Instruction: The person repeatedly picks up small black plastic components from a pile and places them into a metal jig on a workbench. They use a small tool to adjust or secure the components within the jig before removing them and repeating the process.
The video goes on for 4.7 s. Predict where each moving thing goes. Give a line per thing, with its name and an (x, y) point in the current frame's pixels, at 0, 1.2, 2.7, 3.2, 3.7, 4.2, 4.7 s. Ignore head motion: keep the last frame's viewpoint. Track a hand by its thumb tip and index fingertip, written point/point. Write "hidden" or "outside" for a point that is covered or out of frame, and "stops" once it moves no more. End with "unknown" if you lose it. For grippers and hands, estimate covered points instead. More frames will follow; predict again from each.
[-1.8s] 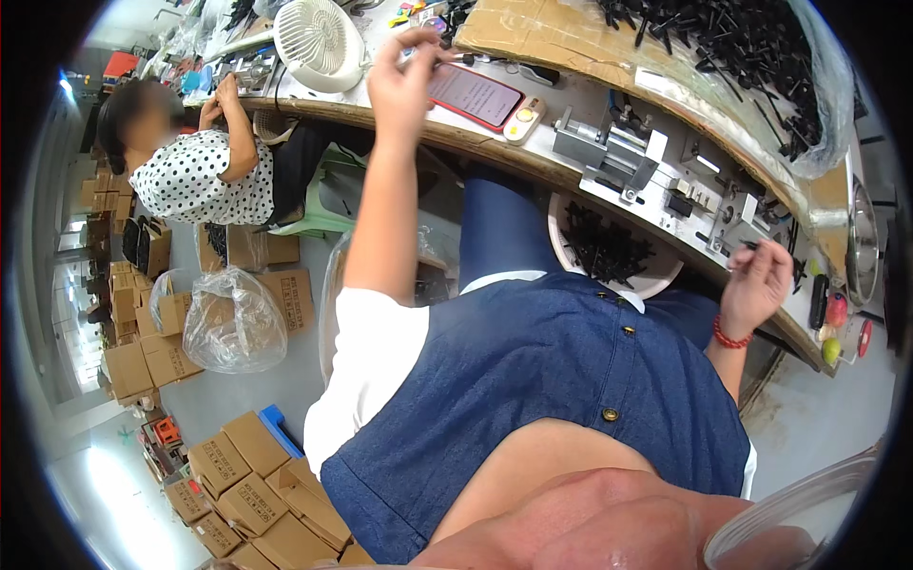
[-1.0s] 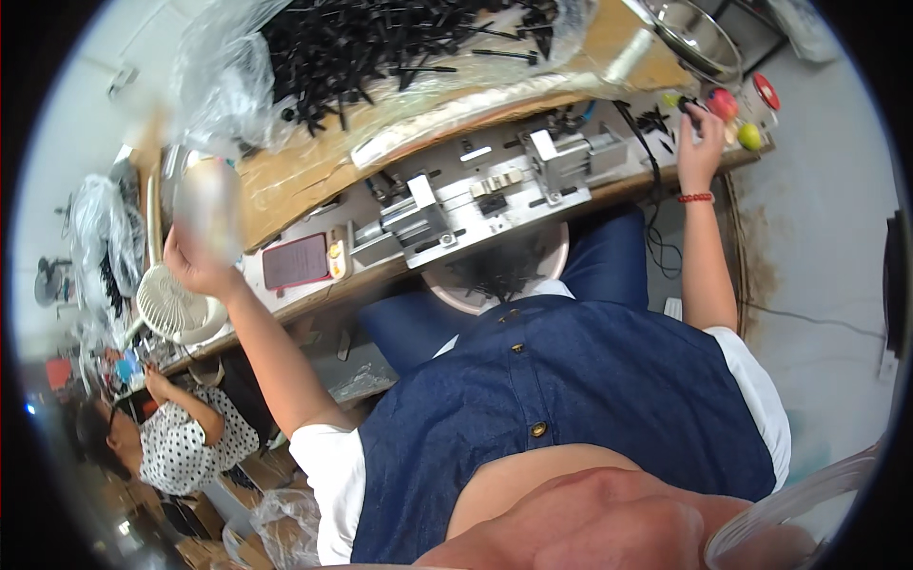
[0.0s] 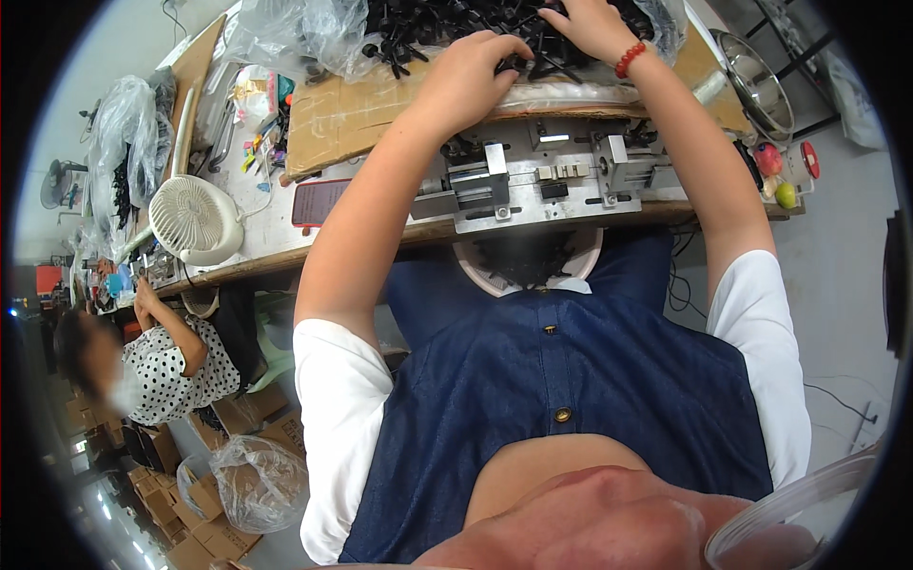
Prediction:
black plastic wand: (511, 63) (552, 172) hidden hidden hidden hidden hidden
black plastic wand: hidden hidden hidden hidden hidden (602, 151) (550, 167)
left hand: (511, 71)/(523, 49) (561, 211)/(562, 193) (445, 42)/(444, 32) (539, 198)/(546, 173) (564, 208)/(567, 192) (563, 212)/(567, 186) (517, 54)/(487, 51)
right hand: (547, 12)/(558, 7) (549, 14)/(563, 17) (566, 212)/(560, 198) (562, 60)/(569, 59) (594, 58)/(593, 43) (608, 183)/(607, 160) (566, 210)/(556, 196)

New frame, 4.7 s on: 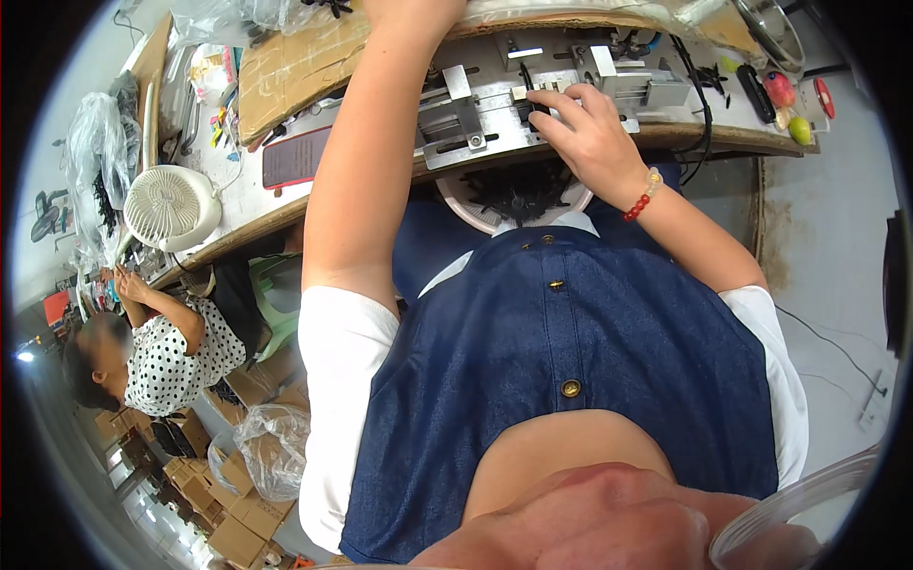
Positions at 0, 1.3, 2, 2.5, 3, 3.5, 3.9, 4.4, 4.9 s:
black plastic wand: hidden (573, 48) (534, 91) (535, 89) (536, 125) hidden hidden hidden hidden
black plastic wand: hidden hidden hidden hidden outside (532, 100) (534, 83) (541, 132) hidden
black plastic wand: hidden hidden hidden hidden hidden hidden hidden (549, 102) (533, 89)
left hand: outside (521, 111)/(535, 82) outside outside outside (536, 137)/(539, 114) (552, 133)/(556, 112) (444, 14)/outside outside
right hand: (553, 134)/(540, 119) (591, 84)/(582, 62) (550, 132)/(545, 114) (550, 138)/(548, 117) (594, 42)/(594, 17) outside outside (567, 142)/(558, 123) (551, 106)/(546, 87)

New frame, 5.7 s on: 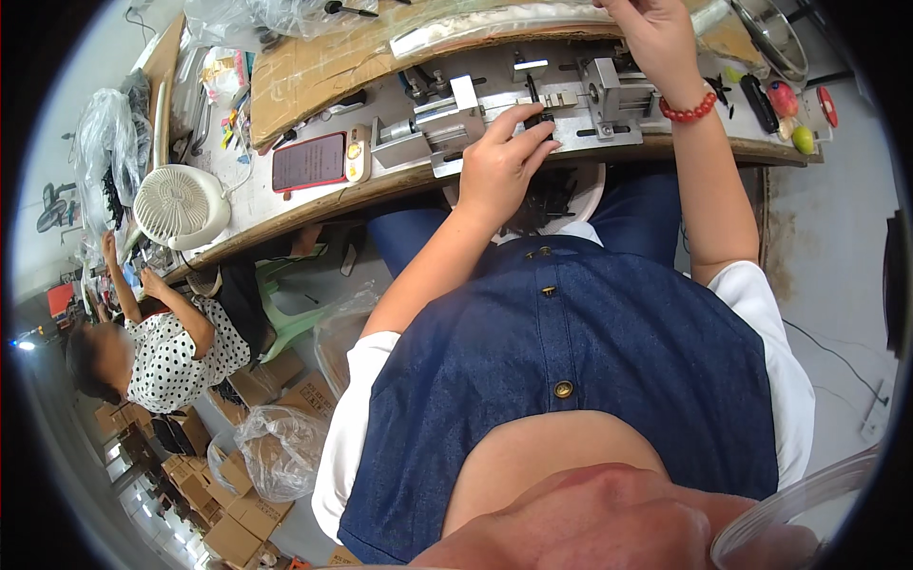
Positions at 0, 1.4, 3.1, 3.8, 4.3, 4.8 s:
black plastic wand: hidden hidden outside (536, 95) (533, 140) hidden
black plastic wand: hidden hidden hidden hidden (559, 95) (528, 98)
left hand: (555, 144)/(552, 125) (491, 48)/(491, 26) outside (552, 145)/(556, 126) (522, 75)/(534, 50) outside
right hand: outside (531, 1)/outside outside outside (573, 131)/(570, 108) (546, 141)/(540, 125)

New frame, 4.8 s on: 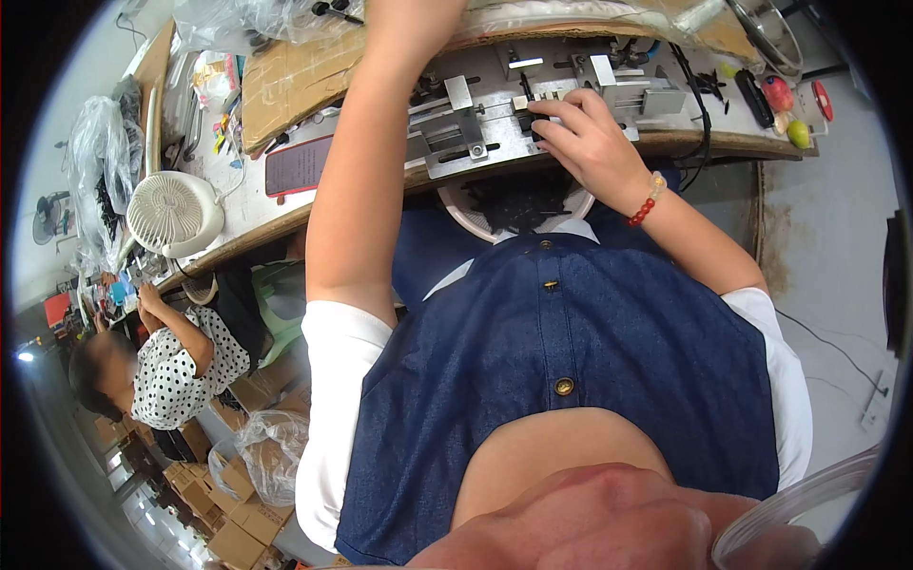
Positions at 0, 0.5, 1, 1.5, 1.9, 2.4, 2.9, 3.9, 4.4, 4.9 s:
black plastic wand: hidden hidden hidden hidden hidden (539, 104) (546, 137) hidden hidden hidden
black plastic wand: hidden hidden hidden hidden hidden hidden (591, 73) (561, 125) (561, 125) (560, 118)
left hand: outside (538, 146)/(543, 123) (549, 144)/(550, 119) outside outside (545, 144)/(553, 124) (537, 30)/(529, 7) (533, 145)/(547, 123) (546, 144)/(556, 126) (550, 147)/(550, 115)
right hand: (547, 142)/(541, 126) outside (600, 19)/(595, 6) (553, 147)/(547, 132) (544, 149)/(545, 122) outside (607, 100)/(604, 80) outside outside (632, 108)/(620, 82)

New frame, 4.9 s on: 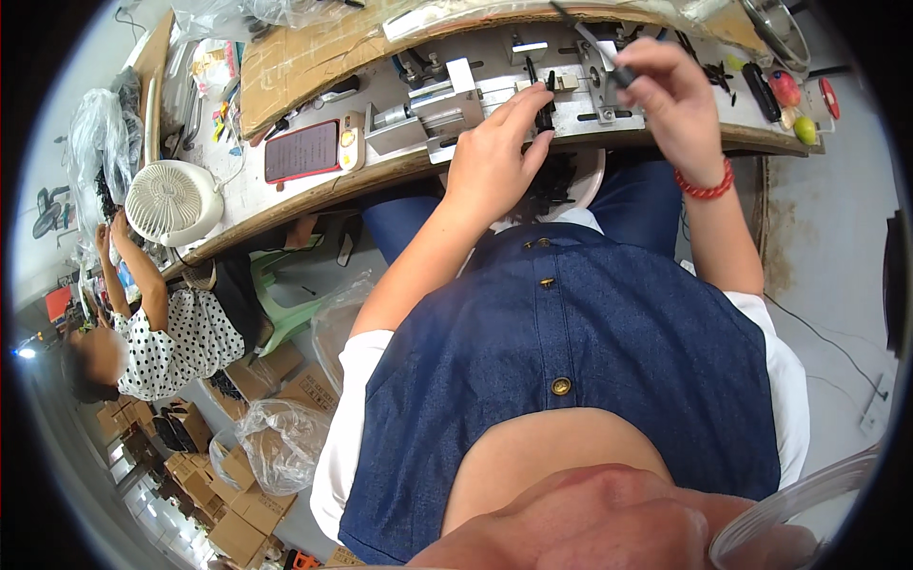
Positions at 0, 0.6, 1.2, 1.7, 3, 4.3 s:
black plastic wand: (599, 50) (536, 119) (533, 85) (533, 106) hidden hidden
left hand: (546, 131)/(547, 98) (499, 70)/(525, 75) (438, 120)/(437, 88) (415, 22)/outside outside (545, 130)/(548, 110)
right hand: (630, 88)/(616, 61) (558, 166)/(550, 144) (547, 129)/(543, 115) (553, 97)/(555, 72) (559, 135)/(550, 114) outside

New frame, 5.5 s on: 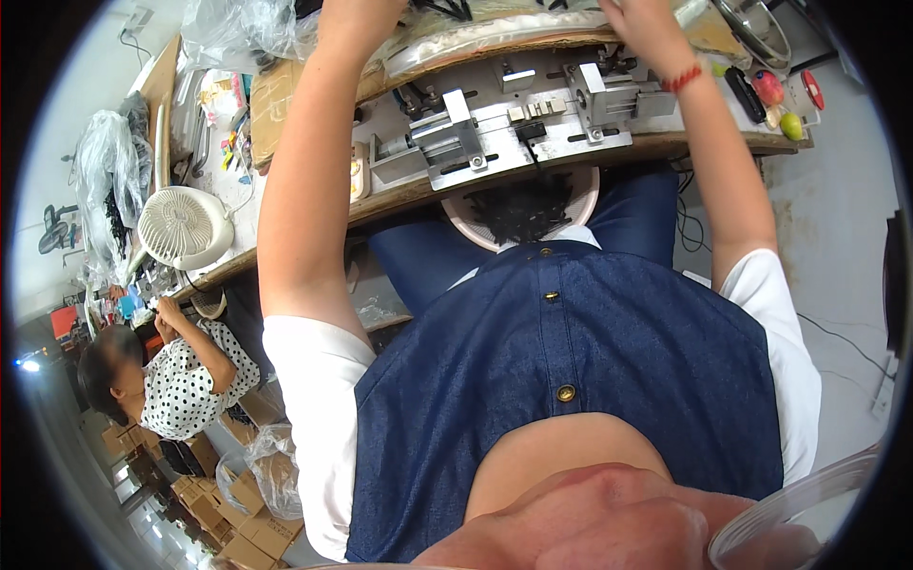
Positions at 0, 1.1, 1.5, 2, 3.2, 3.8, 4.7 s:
black plastic wand: hidden (533, 110) (529, 143) hidden hidden hidden hidden
black plastic wand: hidden hidden (474, 54) (540, 116) hidden hidden hidden
black plastic wand: hidden hidden hidden hidden hidden (542, 123) (543, 153)
left hand: outside (378, 0)/outside (486, 101)/(484, 66) (551, 155)/(552, 138) outside (547, 160)/(549, 134) (458, 41)/(483, 15)
right hand: (598, 1)/outside (542, 153)/(547, 137) (571, 35)/(573, 16) outside (548, 137)/(547, 119) outside (566, 144)/(564, 123)

